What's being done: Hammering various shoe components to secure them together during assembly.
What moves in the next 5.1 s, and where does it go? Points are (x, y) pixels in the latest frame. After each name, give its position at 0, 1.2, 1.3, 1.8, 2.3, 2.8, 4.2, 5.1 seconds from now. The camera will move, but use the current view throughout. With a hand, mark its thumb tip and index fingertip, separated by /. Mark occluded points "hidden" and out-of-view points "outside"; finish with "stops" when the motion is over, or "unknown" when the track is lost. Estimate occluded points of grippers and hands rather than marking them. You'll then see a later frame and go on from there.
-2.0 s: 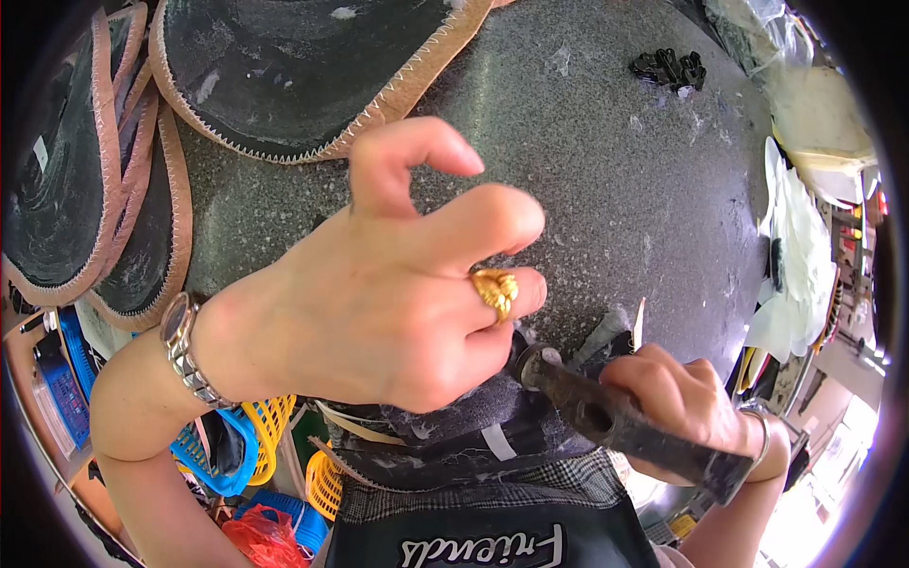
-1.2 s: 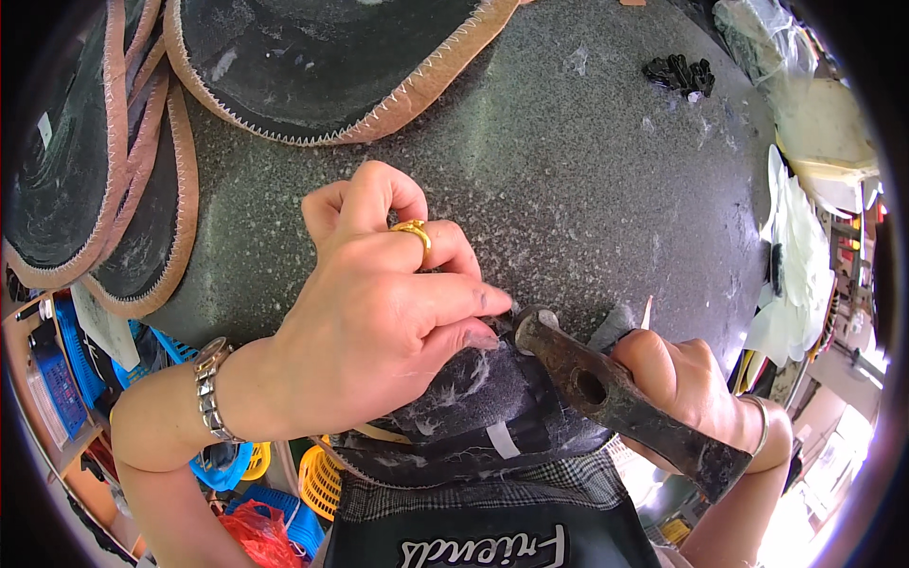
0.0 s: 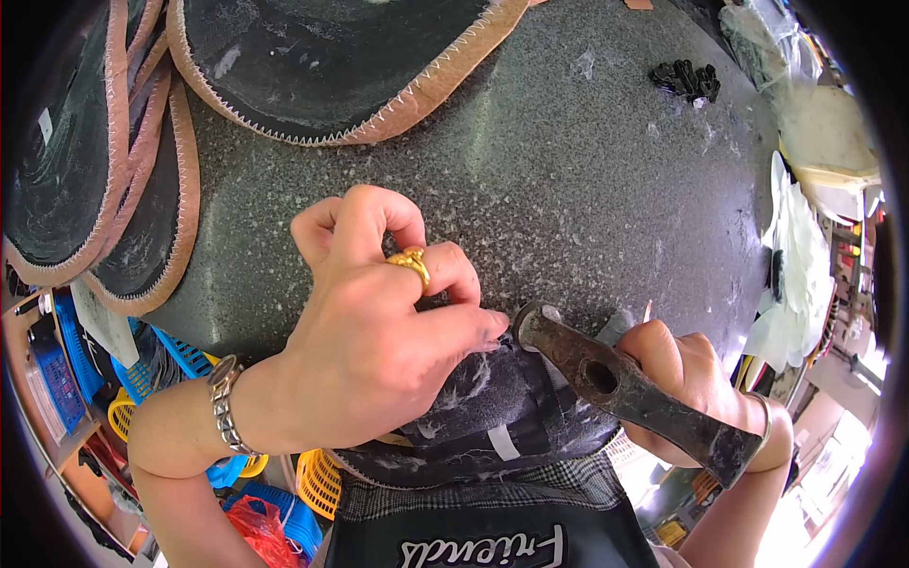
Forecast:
metal hammer: (632, 393) (634, 391) (630, 378) (610, 405) (595, 415) (591, 448) (585, 379) (563, 388)
black shoe upper with tan trim: (490, 419) (487, 433) (477, 432) (466, 447) (451, 458) (408, 476) (360, 427) (352, 428)
left hand: (468, 341)/(492, 332) (456, 352)/(478, 318) (449, 364)/(468, 323) (443, 370)/(470, 355) (407, 387)/(432, 361) (402, 395)/(430, 382) (383, 370)/(411, 337) (407, 359)/(415, 335)
right hand: (606, 389)/(620, 364) (599, 371)/(630, 355) (612, 378)/(608, 350) (579, 378)/(606, 359) (565, 388)/(589, 366) (579, 406)/(607, 395) (545, 368)/(571, 346) (532, 360)/(543, 323)

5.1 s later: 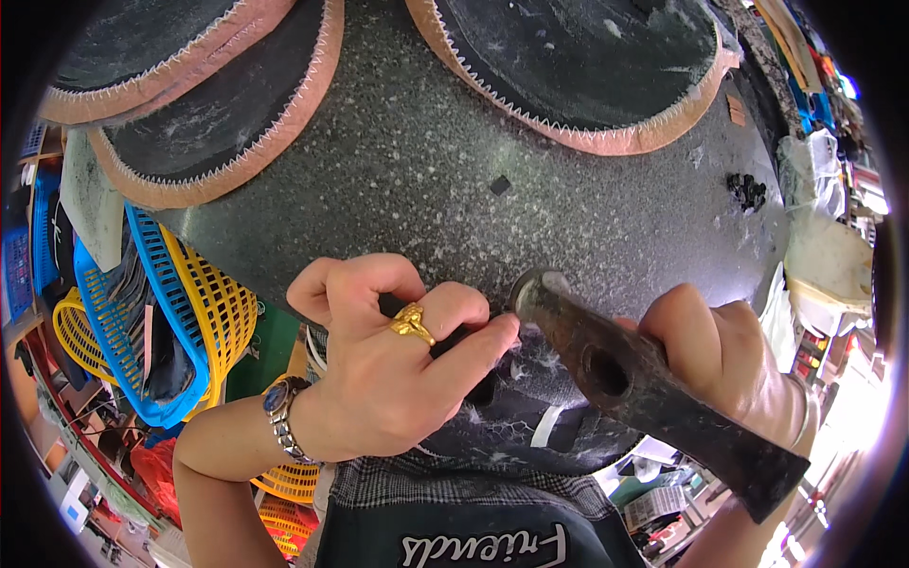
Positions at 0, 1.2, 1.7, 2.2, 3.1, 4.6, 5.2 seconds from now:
metal hammer: (650, 393) (628, 408) (700, 388) (796, 247) hidden (640, 427) (649, 416)
black shoe upper with tan trim: (533, 409) (537, 419) (552, 416) hidden hidden hidden hidden
black shoe upper with tan trim: (575, 57) (575, 57) (575, 57) (575, 57) (680, 368) (486, 459) (490, 457)
left hand: (471, 345)/(507, 326) (483, 357)/(507, 347) (516, 389)/(549, 393) unknown
right hand: (624, 369)/(652, 341) (623, 372)/(646, 366) (667, 399)/(686, 386) (768, 245)/(765, 238) unknown

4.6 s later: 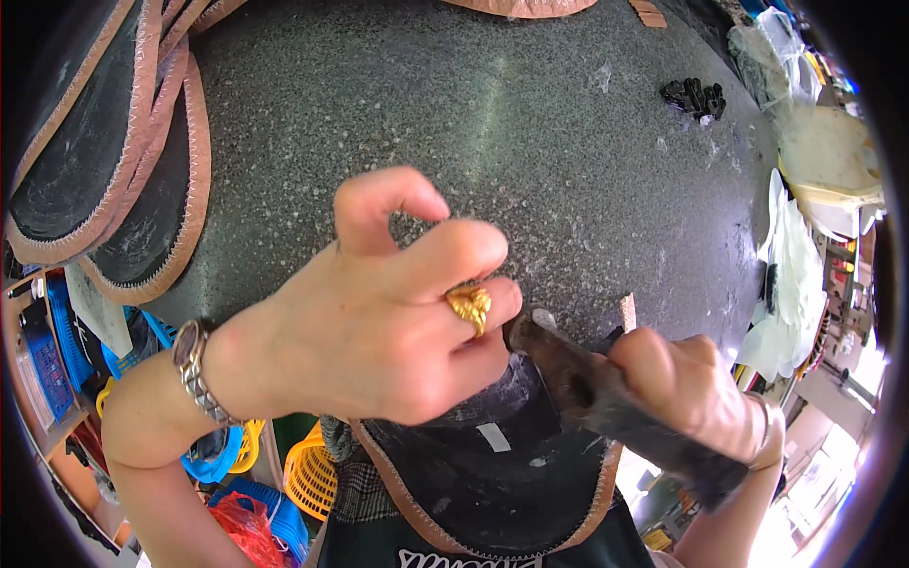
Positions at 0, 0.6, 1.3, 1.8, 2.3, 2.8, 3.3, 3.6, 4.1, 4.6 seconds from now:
metal hammer: (622, 409) (629, 395) (651, 382) (631, 383) (621, 410) (618, 403) (657, 361) (623, 393) (602, 402) (624, 390)
black shoe upper with tan trim: (490, 457) (495, 455) (504, 451) (511, 451) (517, 453) (513, 455) (513, 436) (517, 441) (512, 441) (509, 441)
left hand: (454, 340)/(469, 333) (456, 340)/(479, 334) (463, 346)/(478, 336) (462, 369)/(470, 340) (454, 374)/(472, 354) (431, 378)/(458, 367) (436, 340)/(457, 328) (436, 357)/(465, 340) (403, 363)/(424, 347) (383, 369)/(406, 351)
right hand: (596, 395)/(614, 373) (598, 396)/(620, 371) (629, 372)/(633, 351) (617, 379)/(599, 360) (594, 387)/(624, 357) (596, 388)/(589, 367) (618, 369)/(620, 339) (596, 370)/(606, 358) (572, 385)/(591, 366) (560, 393)/(548, 368)

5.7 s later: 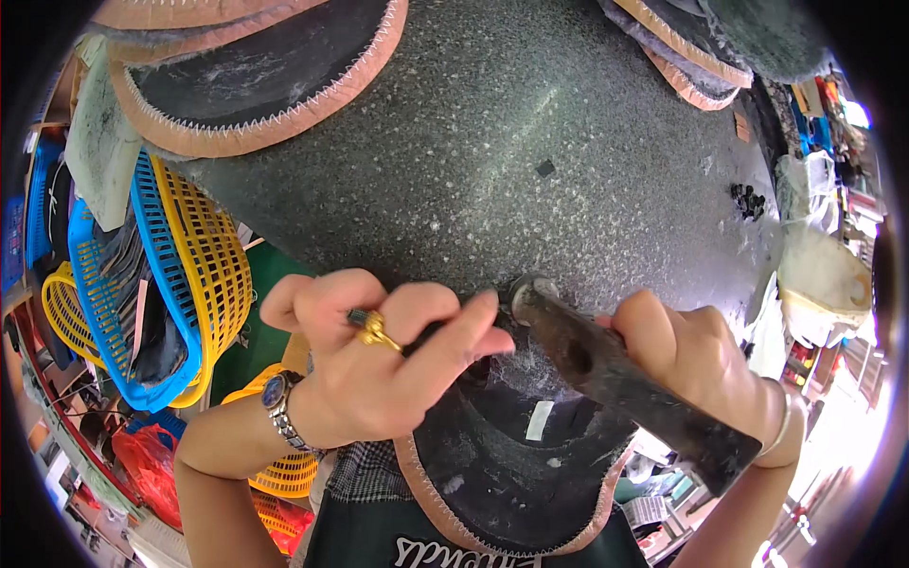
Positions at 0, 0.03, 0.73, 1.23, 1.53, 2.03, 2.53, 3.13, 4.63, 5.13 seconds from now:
metal hammer: (632, 388) (632, 375) (638, 364) (646, 373) (653, 382) (696, 381) (814, 312) outside hidden (618, 426)
black shoe upper with tan trim: (525, 437) (524, 437) (531, 440) (538, 440) (539, 439) (542, 427) hidden hidden hidden hidden
black shoe upper with tan trim: hidden hidden hidden hidden hidden hidden hidden hidden (614, 508) (527, 438)
stack of black shoe uppers: hidden hidden hidden hidden hidden hidden outside outside (697, 40) (699, 103)
left hand: (464, 343)/(480, 305) (463, 340)/(473, 298) (494, 351)/(501, 307) (486, 355)/(507, 332) (478, 359)/(491, 344) (515, 397)/(521, 358) unknown
right hand: (597, 360)/(624, 343) (598, 363)/(619, 339) (606, 368)/(609, 326) (609, 359)/(607, 333) (615, 366)/(638, 345) (665, 384)/(699, 355) (789, 303)/(804, 289) outside unknown

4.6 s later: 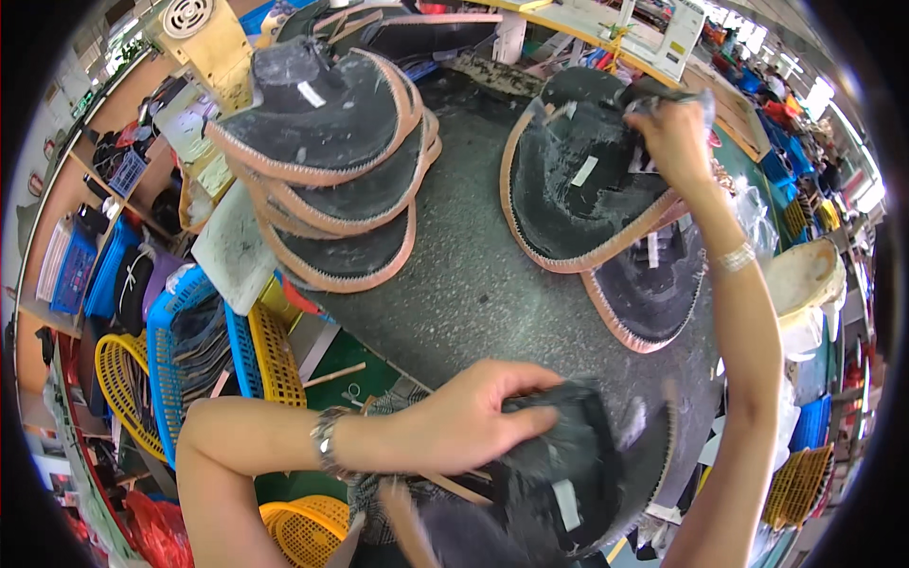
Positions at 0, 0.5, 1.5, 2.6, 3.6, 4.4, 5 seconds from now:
metal hammer: (668, 106) (577, 455) (583, 413) (583, 407) (573, 399) stops
black shoe upper with tan trim: (554, 483) (493, 456) (496, 440) (496, 445) (496, 443) (499, 445) (495, 454)
stack of black shoe uppers: (594, 170) (568, 224) stops
left hand: (560, 419)/(569, 405) (485, 394)/(481, 364) (477, 387)/(492, 375) (480, 390)/(497, 370) (469, 391)/(494, 380) (467, 391)/(478, 371) (462, 409)/(478, 390)
right hand: (636, 121)/(652, 106) (563, 458)/(576, 438) (567, 411)/(575, 390) (565, 412)/(569, 386) (565, 394)/(574, 370) (557, 396)/(568, 372) (558, 408)/(551, 380)

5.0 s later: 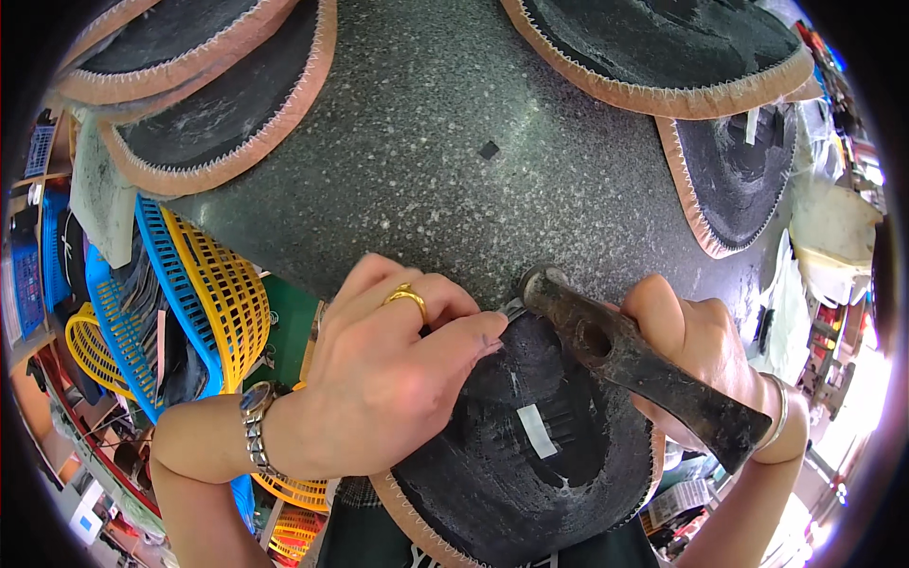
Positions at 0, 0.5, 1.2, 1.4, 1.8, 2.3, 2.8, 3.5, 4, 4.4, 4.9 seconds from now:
metal hammer: (639, 366) (686, 330) (648, 350) (636, 363) (633, 352) (620, 347) (631, 346) (636, 332) (607, 357) (681, 372) (871, 288)
black shoe upper with tan trim: (525, 440) (518, 422) (531, 410) (523, 409) (525, 407) (520, 405) (526, 406) (549, 403) (543, 412) (536, 408) hidden
left hand: (467, 350)/(496, 328) (465, 319)/(487, 302) (432, 325)/(480, 293) (429, 315)/(470, 284) (432, 316)/(452, 282) (441, 312)/(450, 276) (441, 322)/(456, 287) (468, 329)/(475, 295) (463, 352)/(470, 322) (467, 328)/(421, 244) unknown
right hand: (619, 363)/(618, 321) (637, 333)/(662, 302) (613, 341)/(645, 311) (584, 344)/(639, 318) (600, 342)/(617, 307) (582, 330)/(605, 301) (591, 318)/(613, 287) (613, 315)/(619, 300) (581, 319)/(590, 286) (650, 367)/(668, 335) (856, 251)/(861, 234)

